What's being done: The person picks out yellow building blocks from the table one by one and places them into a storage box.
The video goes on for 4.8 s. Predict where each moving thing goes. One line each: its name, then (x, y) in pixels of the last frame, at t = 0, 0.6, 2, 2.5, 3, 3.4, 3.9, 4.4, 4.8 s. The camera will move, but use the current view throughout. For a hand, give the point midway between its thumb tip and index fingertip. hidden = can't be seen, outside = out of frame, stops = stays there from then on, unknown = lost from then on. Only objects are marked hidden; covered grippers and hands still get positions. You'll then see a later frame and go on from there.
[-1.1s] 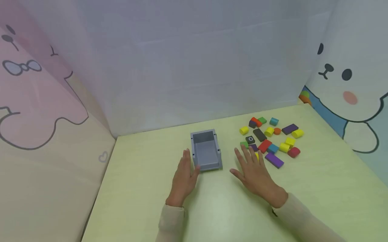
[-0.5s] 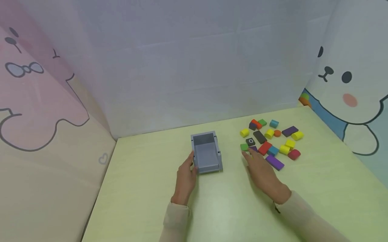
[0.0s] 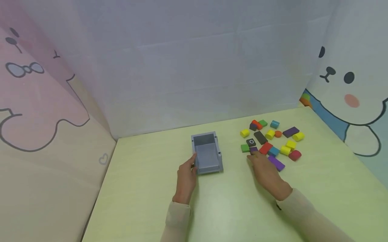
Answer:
yellow cylinder block: hidden (252, 163) (227, 151) (213, 152) (203, 159) (202, 161) stops
right hand: (250, 160) (252, 162) (227, 154) (212, 156) (203, 160) stops

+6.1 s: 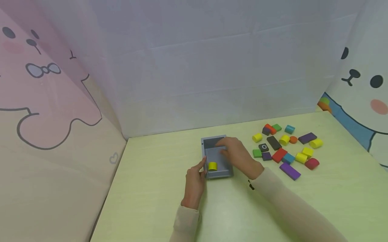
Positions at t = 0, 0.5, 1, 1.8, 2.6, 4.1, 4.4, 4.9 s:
yellow cylinder block: (257, 138) (257, 138) (256, 137) (254, 137) (255, 137) (239, 136) (234, 138) (224, 143)
right hand: (218, 149) (232, 140) (243, 136) (252, 137) (256, 136) (238, 136) (232, 138) (222, 144)

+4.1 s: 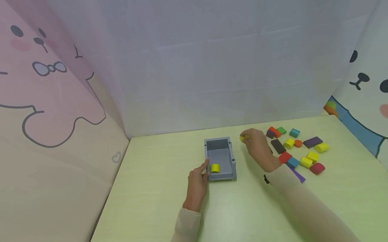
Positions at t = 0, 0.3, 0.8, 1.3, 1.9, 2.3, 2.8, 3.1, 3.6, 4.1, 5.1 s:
yellow cylinder block: (243, 138) (237, 140) (228, 146) (224, 155) (222, 164) (223, 166) hidden hidden hidden hidden hidden
right hand: (242, 139) (236, 140) (226, 146) (222, 156) (220, 165) (220, 169) stops

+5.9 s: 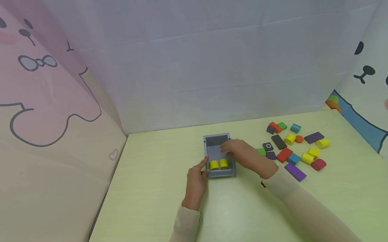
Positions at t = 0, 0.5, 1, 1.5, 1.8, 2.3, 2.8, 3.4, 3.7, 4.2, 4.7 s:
right hand: (223, 155) (235, 147) (248, 142) (262, 138) (268, 137) (278, 137) (283, 138) (286, 141) (288, 140) (288, 138) (282, 136)

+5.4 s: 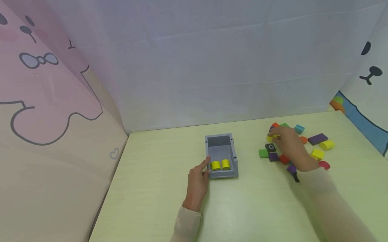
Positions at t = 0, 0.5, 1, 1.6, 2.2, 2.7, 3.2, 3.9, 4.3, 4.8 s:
yellow cylinder block: (272, 138) (262, 140) (255, 140) (245, 141) (233, 143) (224, 147) (218, 153) (215, 157) stops
right hand: (271, 139) (261, 141) (253, 142) (244, 143) (232, 146) (223, 150) (217, 154) (213, 157) stops

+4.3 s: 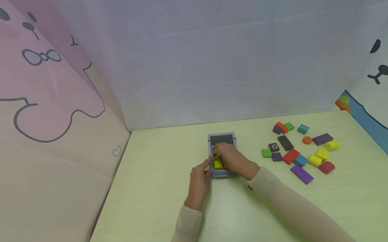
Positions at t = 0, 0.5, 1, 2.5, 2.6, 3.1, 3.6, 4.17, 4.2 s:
right hand: (215, 157) (214, 157) (213, 157) (223, 148) (225, 147) (234, 142) (247, 141) (263, 140) (264, 140)

